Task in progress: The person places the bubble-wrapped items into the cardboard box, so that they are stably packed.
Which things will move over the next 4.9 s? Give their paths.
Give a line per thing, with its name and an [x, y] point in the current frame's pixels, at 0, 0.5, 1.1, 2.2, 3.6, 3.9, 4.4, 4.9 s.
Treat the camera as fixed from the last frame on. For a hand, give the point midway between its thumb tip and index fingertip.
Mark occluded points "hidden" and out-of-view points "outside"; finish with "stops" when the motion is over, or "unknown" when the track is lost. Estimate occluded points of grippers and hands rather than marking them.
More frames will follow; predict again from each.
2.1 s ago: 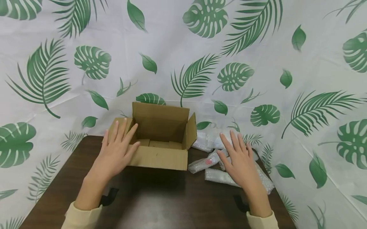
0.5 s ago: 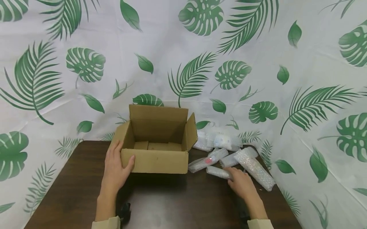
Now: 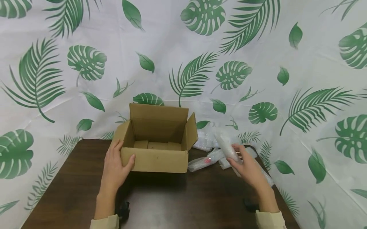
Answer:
slim white bubble-wrapped tube: [229, 153] [208, 118] [147, 132] hidden hidden hidden hidden hidden
large brownish bubble-wrapped item: [261, 172] [261, 172] [261, 172] [261, 172] [261, 172] [252, 167] stops
right hand: [232, 153] [210, 122] [155, 134] [155, 144] [247, 155] [255, 166] stops

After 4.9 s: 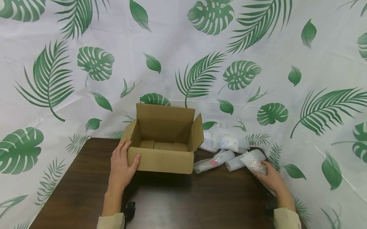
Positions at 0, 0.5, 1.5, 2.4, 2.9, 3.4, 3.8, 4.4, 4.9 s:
large brownish bubble-wrapped item: [259, 170] [260, 170] [243, 130] [187, 110] [161, 121] [154, 137] [154, 139] [161, 145] [161, 145]
right hand: [261, 167] [261, 165] [243, 127] [189, 110] [163, 122] [159, 137] [159, 138] [163, 133] [168, 123]

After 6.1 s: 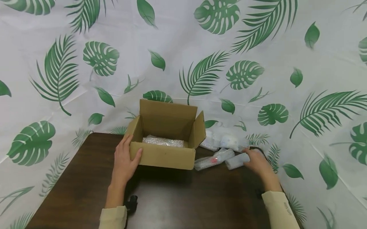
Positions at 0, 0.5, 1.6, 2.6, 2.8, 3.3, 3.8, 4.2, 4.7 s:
pale blue bubble-wrapped cylinder: [242, 160] [248, 161] [246, 161] [241, 150] [237, 143] [221, 124] [188, 109] [162, 120] [151, 132]
right hand: [244, 157] [241, 161] [246, 159] [241, 144] [239, 137] [226, 120] [197, 111] [174, 120] [161, 132]

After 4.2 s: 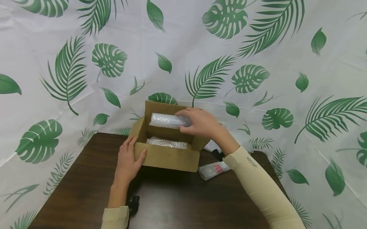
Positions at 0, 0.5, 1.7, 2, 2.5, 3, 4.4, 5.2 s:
pale blue bubble-wrapped cylinder: [173, 122] [161, 134] hidden hidden hidden hidden hidden hidden
right hand: [179, 122] [166, 133] [163, 147] [164, 146] [167, 135] [180, 131] [216, 169] [216, 167]

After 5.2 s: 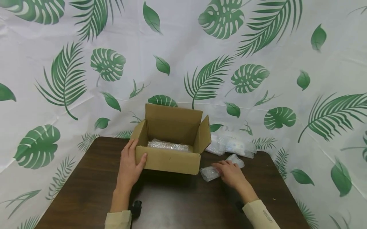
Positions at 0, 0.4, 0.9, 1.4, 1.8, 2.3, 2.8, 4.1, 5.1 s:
bubble-wrapped bottle with red label: [221, 168] [225, 170] [232, 163] [244, 142] [242, 125] [211, 114] [176, 113] [166, 142] [168, 141]
right hand: [218, 169] [221, 170] [228, 162] [243, 140] [240, 124] [209, 112] [174, 114] [168, 136] [172, 120]

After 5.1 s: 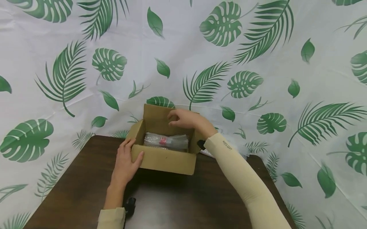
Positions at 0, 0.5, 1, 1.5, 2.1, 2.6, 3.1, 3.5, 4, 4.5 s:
wide white and blue bubble-wrapped item: [231, 148] [231, 148] [231, 148] [231, 148] [229, 148] [229, 149] [229, 150] [229, 146] [230, 137] [225, 120]
right hand: [171, 121] [192, 114] [215, 121] [226, 142] [228, 149] [230, 150] [229, 151] [230, 144] [229, 135] [227, 123]

